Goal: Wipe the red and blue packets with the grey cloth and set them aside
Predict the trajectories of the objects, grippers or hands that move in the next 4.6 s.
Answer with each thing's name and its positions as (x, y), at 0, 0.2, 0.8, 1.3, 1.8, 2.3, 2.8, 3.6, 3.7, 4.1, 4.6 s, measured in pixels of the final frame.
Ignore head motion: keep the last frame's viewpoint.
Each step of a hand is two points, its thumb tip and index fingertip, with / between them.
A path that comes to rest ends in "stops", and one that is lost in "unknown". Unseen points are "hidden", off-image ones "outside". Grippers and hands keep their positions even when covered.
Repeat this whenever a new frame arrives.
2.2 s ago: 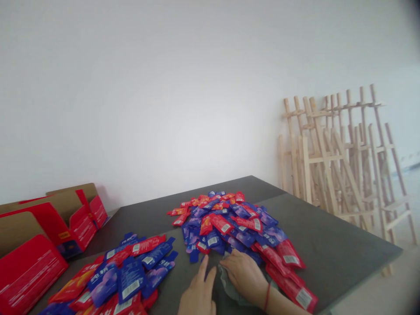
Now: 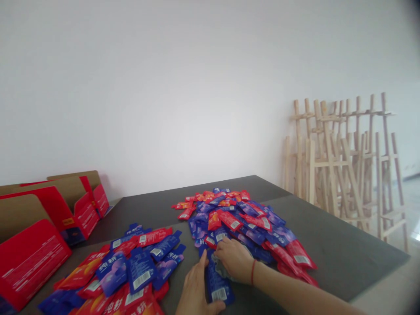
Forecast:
grey cloth: (224, 269) (235, 253) (232, 251) (224, 281) (228, 284) (241, 285) (234, 279) (232, 278) (232, 278) (233, 277) (235, 278)
blue packet: (217, 280) (217, 283) (220, 285) (220, 283) (218, 284) (221, 282) (216, 274) (142, 264) stops
left hand: (212, 308)/(204, 254) (212, 307)/(203, 254) (216, 313)/(208, 253) outside/(206, 256) (214, 314)/(211, 259) (212, 313)/(209, 259) (210, 279)/(217, 256) (139, 257)/(142, 251) (144, 254)/(147, 246) (202, 243)/(195, 234) (208, 284)/(213, 271)
right hand: (219, 261)/(218, 261) (212, 270)/(212, 266) (211, 265)/(213, 264) (222, 303)/(221, 299) (221, 290)/(218, 285) (239, 281)/(233, 279) (234, 272)/(227, 271) stops

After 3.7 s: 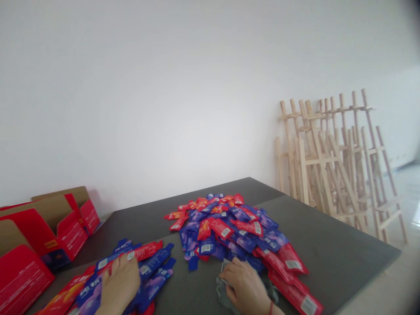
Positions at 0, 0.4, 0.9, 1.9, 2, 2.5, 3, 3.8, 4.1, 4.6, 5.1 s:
grey cloth: (225, 290) (226, 290) (229, 291) (228, 290) (221, 298) (220, 289) (217, 300) (219, 302) (221, 288) (221, 305) (218, 295)
blue packet: hidden hidden (209, 287) (211, 301) (208, 304) (210, 295) (208, 296) (209, 295) (212, 300) (208, 299) (211, 302)
left hand: (132, 273)/(136, 263) (195, 255)/(188, 245) (200, 300)/(206, 285) outside/(204, 291) outside/(202, 282) outside/(200, 271) outside/(201, 269) outside/(200, 268) outside/(200, 267) outside/(201, 266) outside/(196, 261)
right hand: (228, 288)/(221, 284) (228, 286)/(220, 283) (228, 287)/(220, 283) (226, 280)/(218, 279) (220, 293)/(212, 291) (212, 276)/(212, 276) outside outside (214, 275)/(213, 275) (214, 303)/(210, 296) (206, 296)/(208, 290)

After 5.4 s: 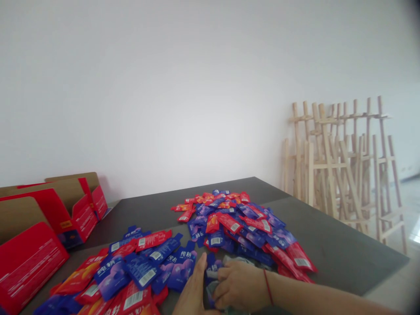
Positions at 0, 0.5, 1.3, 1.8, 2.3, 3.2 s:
grey cloth: (220, 282) (234, 280) (227, 281) (231, 277) (237, 291) (231, 280)
blue packet: (213, 287) (219, 289) (215, 284) (218, 288) (217, 287) (175, 268)
left hand: outside/(204, 255) outside/(206, 257) outside/(204, 257) outside/(205, 256) outside/(207, 262) (169, 262)/(182, 240)
right hand: (226, 308)/(221, 309) (217, 269)/(216, 266) (224, 314)/(221, 310) (218, 268)/(214, 265) (236, 299)/(228, 297) (231, 270)/(223, 266)

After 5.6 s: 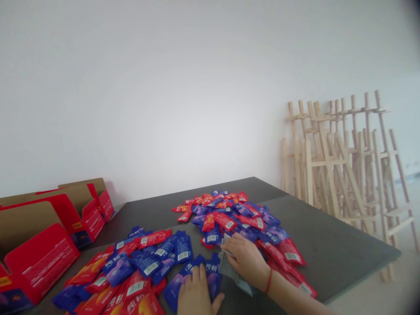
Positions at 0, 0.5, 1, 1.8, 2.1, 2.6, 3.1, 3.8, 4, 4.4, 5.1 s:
grey cloth: (231, 271) (224, 290) (225, 279) (220, 283) (220, 284) (218, 277) (218, 280) (221, 273) (221, 276) (232, 275) (229, 275)
blue packet: (212, 278) (215, 285) (218, 291) (221, 295) (217, 290) (219, 293) (213, 292) (218, 291) (213, 289) (217, 284) (217, 277)
right hand: (226, 256)/(217, 254) (217, 296)/(214, 286) (218, 269)/(218, 266) (211, 283)/(212, 280) (223, 313)/outside (215, 271)/(215, 272) (213, 314)/(214, 314) (213, 265)/(215, 266) (221, 300)/(218, 299) (228, 264)/(227, 268) (227, 262)/(220, 260)

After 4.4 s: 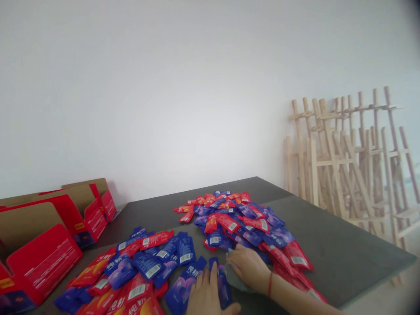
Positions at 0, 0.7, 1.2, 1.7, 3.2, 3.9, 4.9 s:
grey cloth: (236, 277) (233, 278) (237, 296) (229, 278) stops
blue packet: (220, 287) (222, 280) (220, 279) (223, 284) (215, 282) (186, 266) (170, 269)
left hand: (228, 313)/(213, 265) (208, 276)/(208, 247) (212, 303)/(209, 260) (220, 308)/(211, 258) (206, 307)/(208, 268) (193, 266)/(193, 249) (215, 244)/(211, 235)
right hand: (232, 266)/(231, 270) (231, 265)/(223, 262) (235, 295)/(226, 290) (222, 269)/(220, 268) (233, 297)/(226, 296) (233, 277)/(224, 273) (234, 278)/(225, 276)

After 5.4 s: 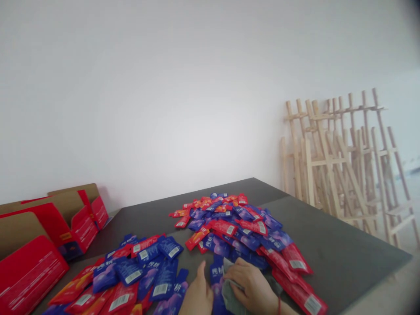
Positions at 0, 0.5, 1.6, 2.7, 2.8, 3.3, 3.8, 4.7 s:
grey cloth: (232, 294) (230, 300) (231, 288) (245, 304) (239, 293) (240, 300) (244, 291) (240, 293)
blue packet: (218, 283) (219, 290) (225, 300) (223, 293) (223, 294) (223, 292) (215, 277) (218, 272)
left hand: (203, 288)/(205, 265) outside/(217, 272) outside/(210, 267) outside/(211, 267) outside/(211, 267) outside/(213, 268) (230, 314)/(233, 282) (219, 302)/(214, 259)
right hand: (232, 286)/(222, 285) outside/(222, 312) (226, 276)/(224, 278) (237, 294)/(233, 294) (233, 281)/(230, 282) outside (246, 284)/(234, 283) (236, 278)/(226, 274)

